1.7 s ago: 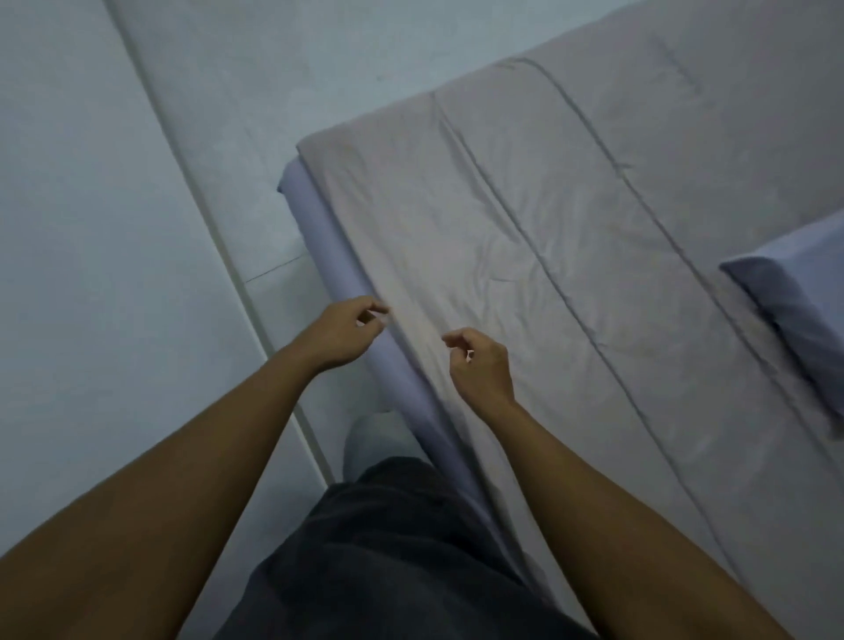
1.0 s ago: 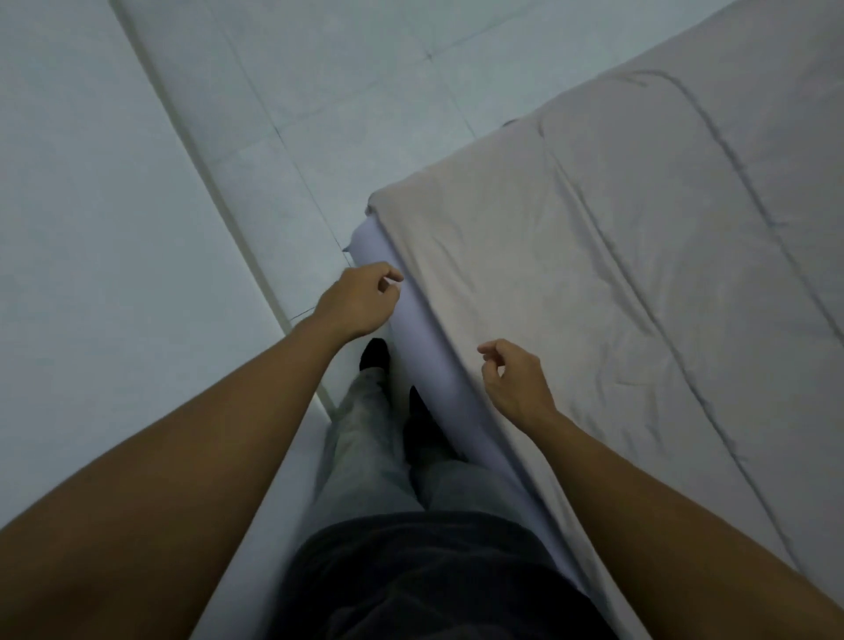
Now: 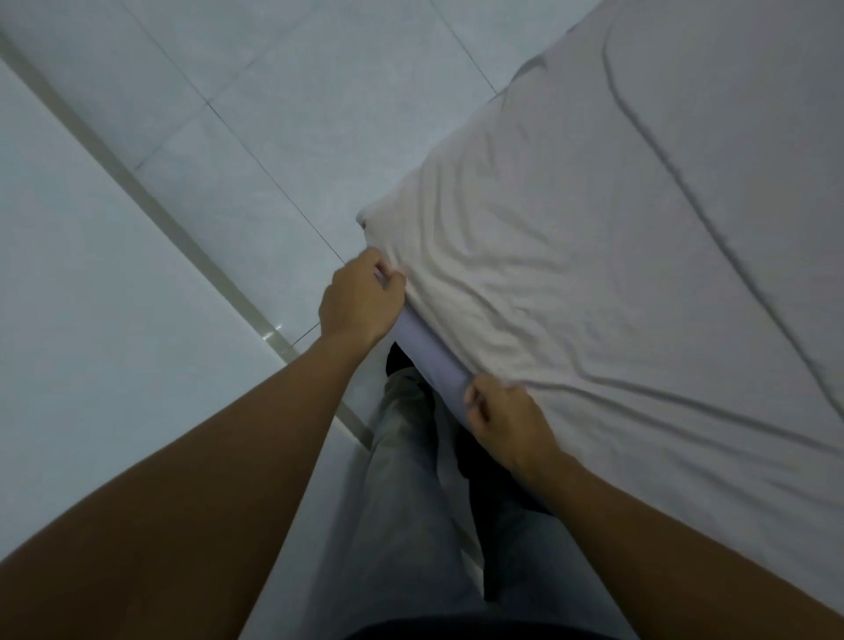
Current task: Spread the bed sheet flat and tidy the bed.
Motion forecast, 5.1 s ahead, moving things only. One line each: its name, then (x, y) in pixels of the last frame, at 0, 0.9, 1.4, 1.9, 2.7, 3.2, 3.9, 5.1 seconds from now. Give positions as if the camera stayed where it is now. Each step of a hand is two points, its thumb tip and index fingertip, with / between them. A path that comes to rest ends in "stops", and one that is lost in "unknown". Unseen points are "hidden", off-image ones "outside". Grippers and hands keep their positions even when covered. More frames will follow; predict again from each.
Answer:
grey-beige quilted bed sheet: (646, 251) (654, 267) (649, 260) (656, 235) (815, 227) stops
left hand: (395, 270)/(388, 279) (409, 273)/(424, 246) (433, 281)/(421, 221) (383, 285)/(383, 240) (449, 101)/(428, 157) outside outside unknown
right hand: (478, 402)/(477, 400) (494, 365)/(487, 353) (508, 376)/(515, 330) (468, 341)/(447, 313) (580, 255)/(562, 232) outside outside outside

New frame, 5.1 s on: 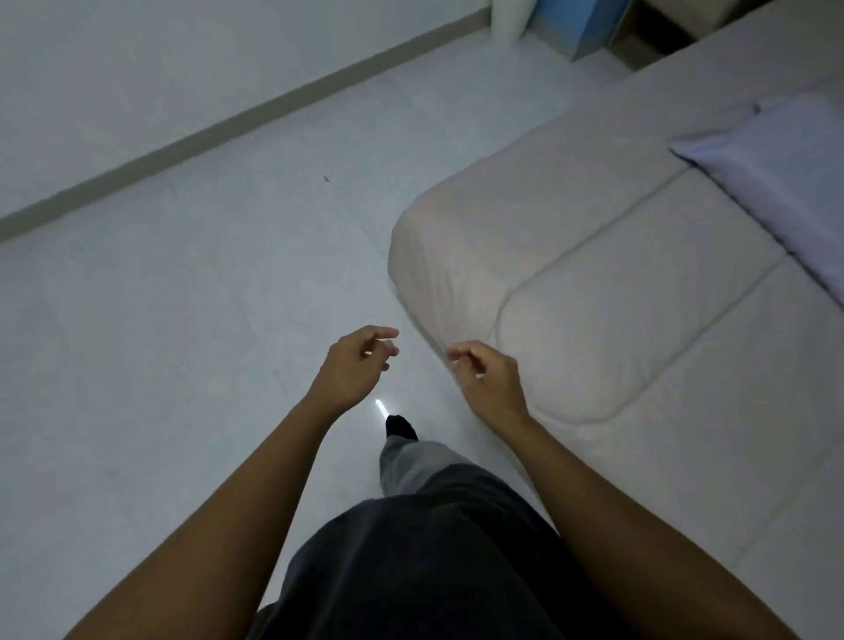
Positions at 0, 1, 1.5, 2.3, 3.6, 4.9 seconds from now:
grey-beige quilted bed sheet: (673, 317) (673, 317) (523, 207) (521, 226) (561, 231) outside
left hand: (385, 341)/(398, 334) (411, 188)/(417, 192) (419, 195)/(414, 198) (430, 210)/(441, 194) (455, 181)/(448, 175) (461, 21)/(466, 28)
right hand: (464, 360)/(449, 352) (454, 228)/(455, 225) (459, 245)/(457, 246) (460, 266)/(487, 265) (456, 240)/(481, 241) (472, 83)/(478, 79)

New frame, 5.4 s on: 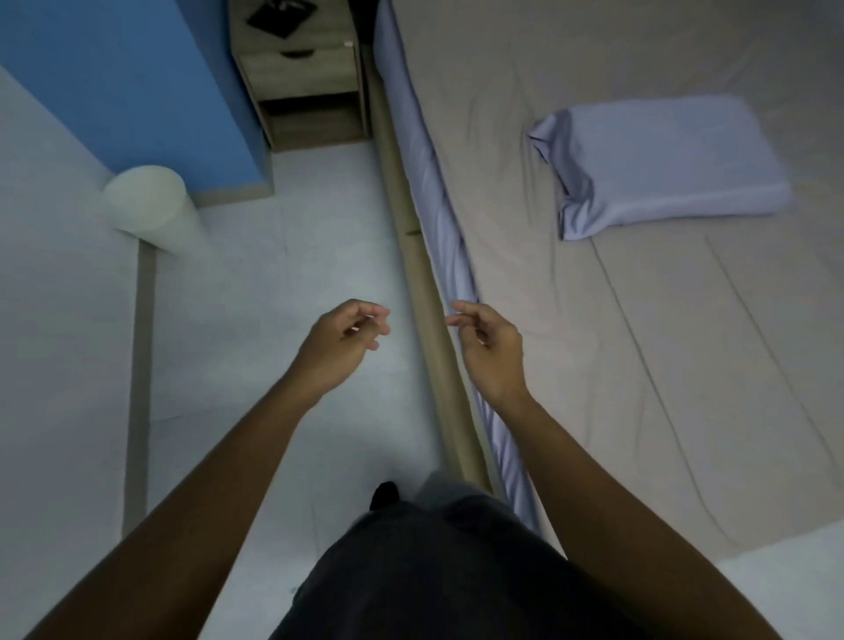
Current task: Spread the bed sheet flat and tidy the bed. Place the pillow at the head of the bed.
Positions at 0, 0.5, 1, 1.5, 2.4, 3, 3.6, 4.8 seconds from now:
grey-beige quilted bed sheet: (646, 290) (646, 290) (646, 290) (646, 290) (646, 290) (481, 49) (468, 46) (481, 74)
left hand: (378, 320)/(387, 316) (345, 118)/(352, 120) outside outside outside outside/(392, 2) outside (409, 12)/(417, 2)
right hand: (466, 322)/(454, 310) (416, 136)/(403, 131) (412, 1)/outside outside outside (401, 44)/(414, 35) (392, 26)/(397, 21) (418, 33)/(436, 29)

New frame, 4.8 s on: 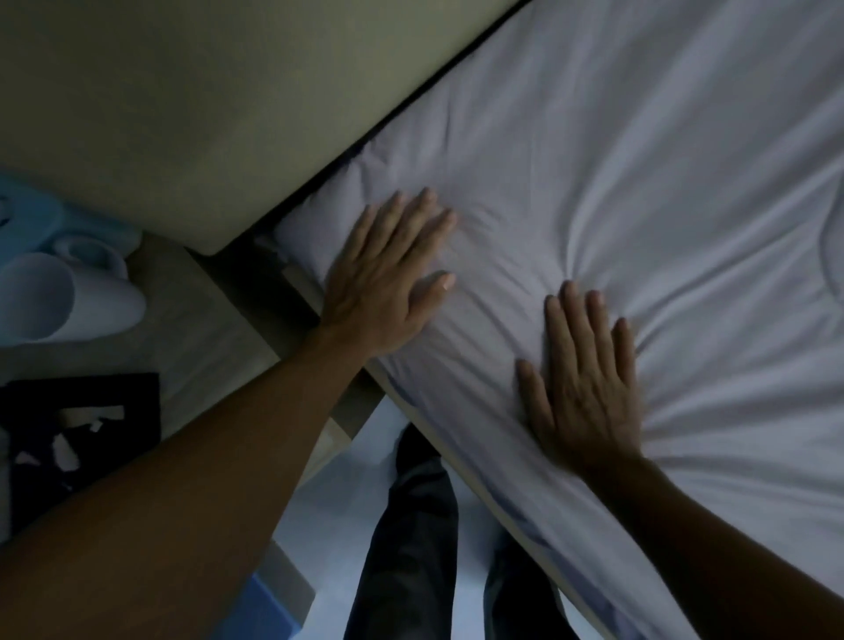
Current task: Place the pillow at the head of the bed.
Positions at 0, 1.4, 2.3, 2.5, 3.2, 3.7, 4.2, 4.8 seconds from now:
grey-beige quilted bed sheet: (633, 238) outside stops
left hand: (442, 274)/(440, 214) (651, 613)/(636, 494) outside outside outside outside outside outside
right hand: (529, 361)/(564, 301) outside outside outside outside outside outside outside

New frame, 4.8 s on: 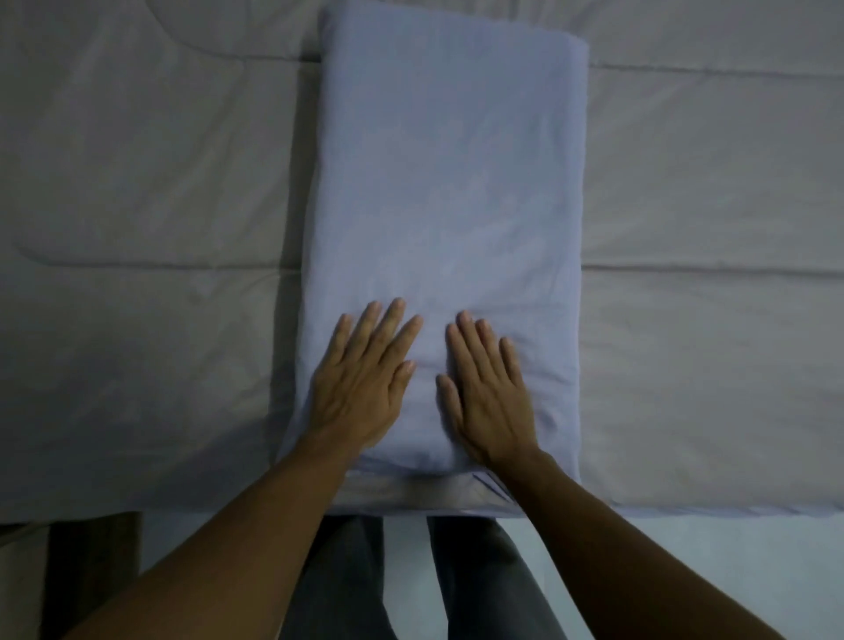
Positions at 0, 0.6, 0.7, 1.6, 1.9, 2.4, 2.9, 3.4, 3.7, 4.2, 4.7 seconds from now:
lavender pillow: (442, 238) (442, 238) (442, 238) (442, 238) (442, 238) (446, 265) (452, 273) (387, 323) (293, 297) (104, 272) outside
left hand: (408, 363)/(410, 318) (394, 298)/(378, 251) (392, 272)/(369, 229) (426, 98)/(404, 44) (420, 90)/(413, 45) (373, 168)/(333, 122) (380, 281)/(353, 270) (177, 337)/(130, 225) outside outside outside
right hand: (451, 375)/(463, 326) (504, 322)/(519, 273) (527, 308)/(553, 257) (518, 120)/(545, 72) (486, 102)/(489, 61) (574, 197)/(573, 180) (519, 270)/(551, 263) (429, 353)/(466, 333) (197, 434)/(313, 358) outside outside

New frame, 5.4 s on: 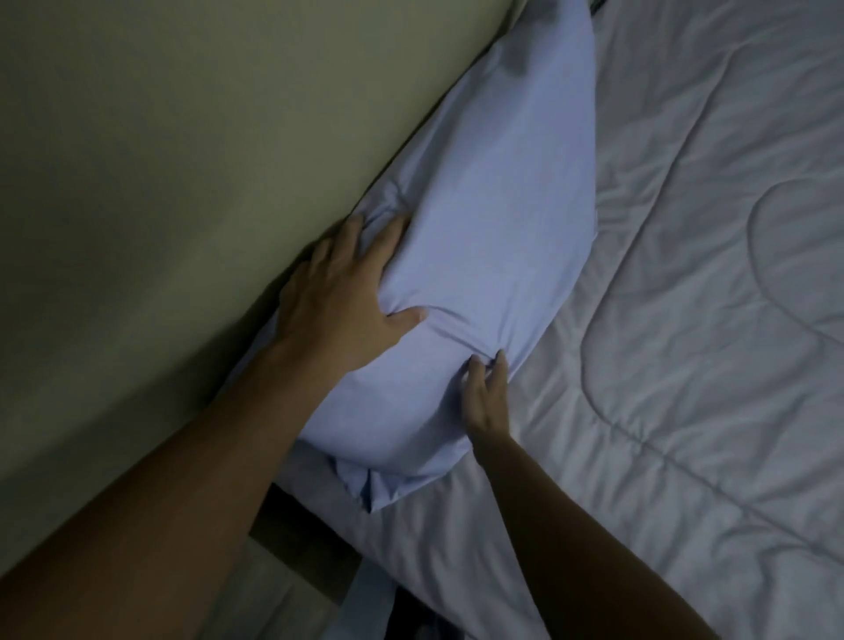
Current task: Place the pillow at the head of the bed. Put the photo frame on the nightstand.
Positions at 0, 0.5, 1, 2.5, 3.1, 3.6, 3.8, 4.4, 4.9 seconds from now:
lavender pillow: (448, 271) (340, 476) stops
left hand: (425, 311)/(395, 213) (327, 424)/(316, 339) outside outside outside outside outside outside outside
right hand: (474, 356)/(501, 351) (518, 469)/(523, 445) outside/(422, 604) outside outside outside outside outside outside

